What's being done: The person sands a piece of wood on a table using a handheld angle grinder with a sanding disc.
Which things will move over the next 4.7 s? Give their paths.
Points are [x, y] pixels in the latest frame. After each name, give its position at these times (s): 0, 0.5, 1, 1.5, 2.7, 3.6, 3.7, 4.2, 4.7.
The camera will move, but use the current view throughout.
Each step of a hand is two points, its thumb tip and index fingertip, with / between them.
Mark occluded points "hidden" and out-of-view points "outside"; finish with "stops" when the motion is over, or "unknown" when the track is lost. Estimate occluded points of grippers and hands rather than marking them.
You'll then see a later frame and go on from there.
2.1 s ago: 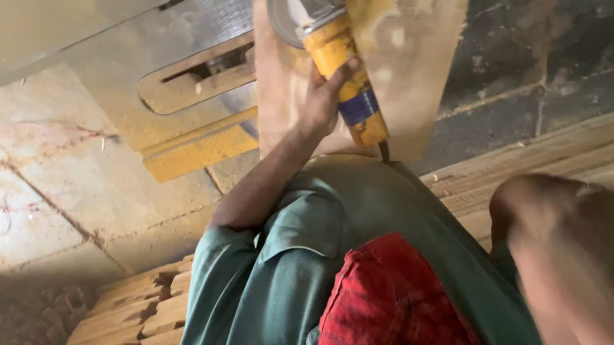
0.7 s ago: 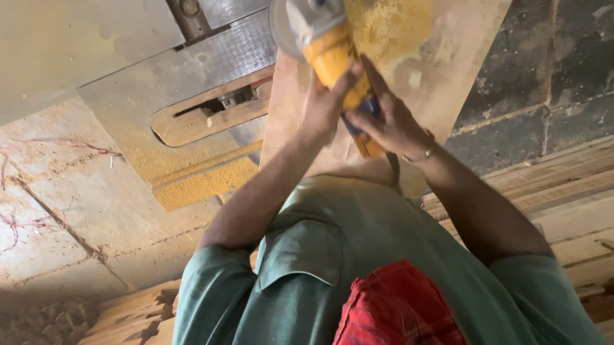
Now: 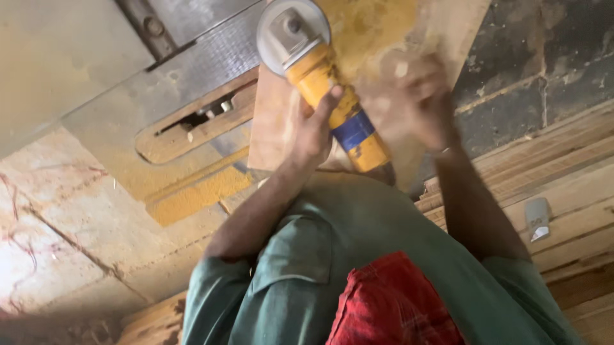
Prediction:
yellow angle grinder: [321, 81] [309, 81] [350, 51] [347, 51] [409, 39] [266, 100] [268, 90] [277, 71] [294, 67]
plywood board with yellow patch: [369, 48] [334, 62] [303, 82] stops
left hand: [339, 91]/[337, 79] [327, 93]/[323, 74] [358, 33]/[350, 21] [353, 33]/[350, 23] [418, 12]/[413, 6] [286, 97]/[274, 81] [281, 91]/[271, 75] [280, 58]/[281, 46] [311, 63]/[302, 49]
right hand: [407, 81]/[430, 49] [414, 11]/outside [348, 94]/[366, 28] [351, 89]/[365, 28] [400, 67]/[428, 10] [303, 142]/[295, 84] [304, 136]/[298, 76] [290, 113]/[290, 51] [322, 115]/[317, 54]

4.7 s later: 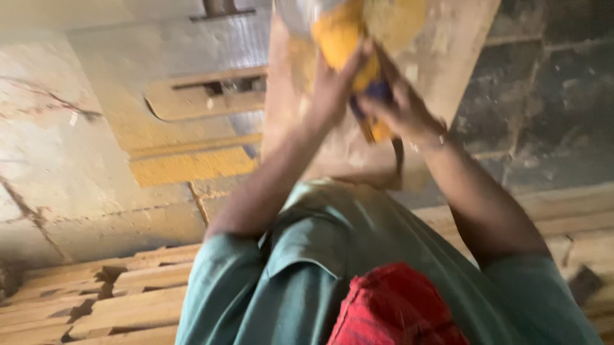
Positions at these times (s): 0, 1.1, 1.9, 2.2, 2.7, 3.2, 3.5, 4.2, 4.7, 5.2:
yellow angle grinder: [345, 46] [387, 54] [276, 94] [289, 115] [409, 77] [422, 73] [424, 81] [446, 73] [433, 94] [439, 95]
plywood board with yellow patch: [386, 43] [386, 43] [367, 60] [355, 57] [297, 52] stops
left hand: [366, 47]/[355, 33] [410, 62]/[399, 43] [294, 116]/[291, 80] [305, 126]/[303, 101] [415, 67]/[407, 54] [432, 71]/[429, 59] [441, 92]/[436, 79] [462, 82]/[454, 70] [451, 111]/[442, 98] [455, 108]/[448, 103]
right hand: [360, 102]/[372, 41] [396, 112]/[411, 52] [405, 146]/[419, 117] [438, 92]/[456, 77] [406, 114]/[437, 61] [422, 107]/[451, 57] [421, 122]/[448, 69] [448, 109]/[470, 68] [434, 137]/[458, 89] [439, 136]/[459, 96]

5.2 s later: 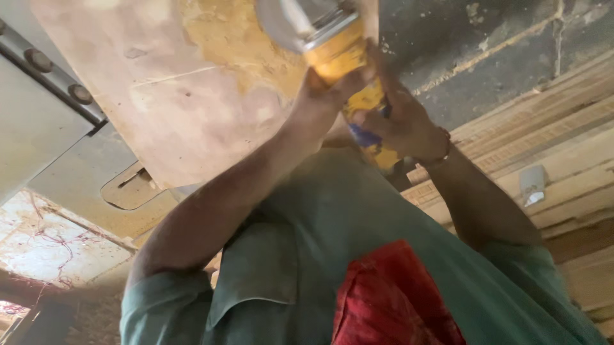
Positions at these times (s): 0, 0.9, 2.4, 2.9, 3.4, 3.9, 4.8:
yellow angle grinder: [343, 65] [336, 40] [317, 74] [304, 81] [291, 88] [290, 86] [307, 83]
left hand: [365, 78]/[366, 64] [355, 43]/[352, 19] [341, 86]/[338, 70] [332, 94]/[330, 79] [315, 97]/[311, 79] [319, 96]/[317, 79] [332, 94]/[330, 78]
right hand: [360, 119]/[375, 49] [341, 94]/[368, 15] [334, 124]/[346, 50] [329, 132]/[337, 59] [323, 137]/[321, 66] [320, 137]/[317, 62] [332, 133]/[333, 63]

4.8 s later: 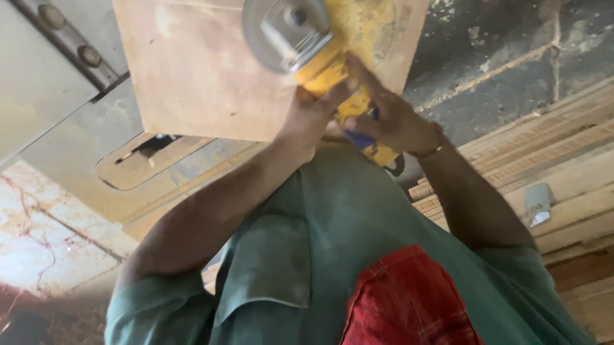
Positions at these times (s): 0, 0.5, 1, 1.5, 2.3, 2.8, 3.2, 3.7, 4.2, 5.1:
yellow angle grinder: [326, 73] [331, 70] [314, 76] [336, 71] [314, 76] [321, 76] [320, 76] [324, 75] [303, 70] [309, 58]
left hand: [351, 83]/[349, 70] [356, 82]/[351, 66] [341, 88]/[338, 77] [359, 82]/[355, 74] [338, 82]/[337, 74] [347, 86]/[343, 76] [345, 84]/[345, 75] [352, 83]/[348, 75] [330, 79]/[331, 69] [333, 64]/[329, 56]
right hand: [348, 124]/[353, 55] [347, 122]/[357, 49] [343, 127]/[345, 59] [354, 121]/[362, 51] [337, 123]/[336, 52] [344, 126]/[346, 54] [342, 123]/[346, 52] [348, 125]/[353, 54] [332, 121]/[335, 52] [331, 107]/[336, 35]

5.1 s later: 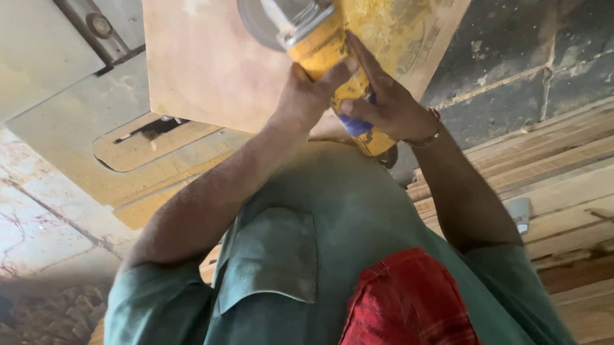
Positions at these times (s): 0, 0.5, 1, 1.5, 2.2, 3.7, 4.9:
yellow angle grinder: [324, 58] [338, 78] [350, 65] [354, 82] [353, 69] [350, 59] [357, 46]
left hand: [349, 65]/[343, 57] [363, 89]/[360, 76] [377, 78]/[372, 66] [385, 96]/[377, 80] [384, 82]/[377, 65] [380, 74]/[373, 56] [387, 60]/[375, 37]
right hand: [344, 108]/[353, 37] [363, 128]/[366, 61] [369, 118]/[378, 53] [371, 132]/[383, 62] [370, 122]/[381, 53] [367, 113]/[378, 46] [367, 104]/[380, 34]

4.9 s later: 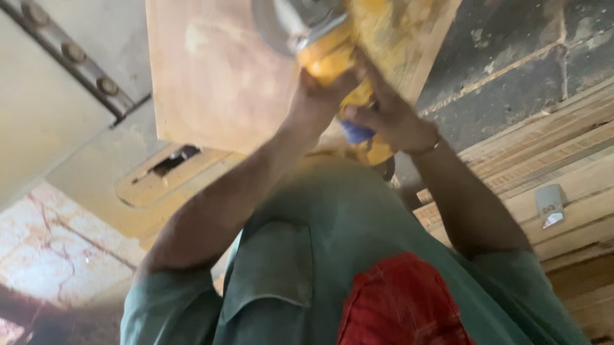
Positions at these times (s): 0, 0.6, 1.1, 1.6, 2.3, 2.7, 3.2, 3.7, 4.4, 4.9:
yellow angle grinder: [331, 59] [306, 66] [316, 90] [317, 82] [322, 76] [328, 68] [346, 61] [330, 57] [360, 49] [360, 31]
left hand: [360, 69]/[349, 49] [335, 78]/[328, 61] [342, 100]/[342, 89] [345, 92]/[339, 78] [351, 87]/[345, 67] [356, 82]/[356, 73] [371, 78]/[366, 54] [359, 70]/[355, 51] [381, 70]/[376, 59] [382, 46]/[376, 30]
right hand: [346, 112]/[352, 45] [330, 119]/[337, 53] [342, 136]/[347, 72] [341, 129]/[344, 65] [341, 124]/[349, 57] [346, 117]/[358, 50] [358, 114]/[376, 50] [346, 109]/[356, 43] [371, 101]/[387, 42] [365, 84]/[387, 18]

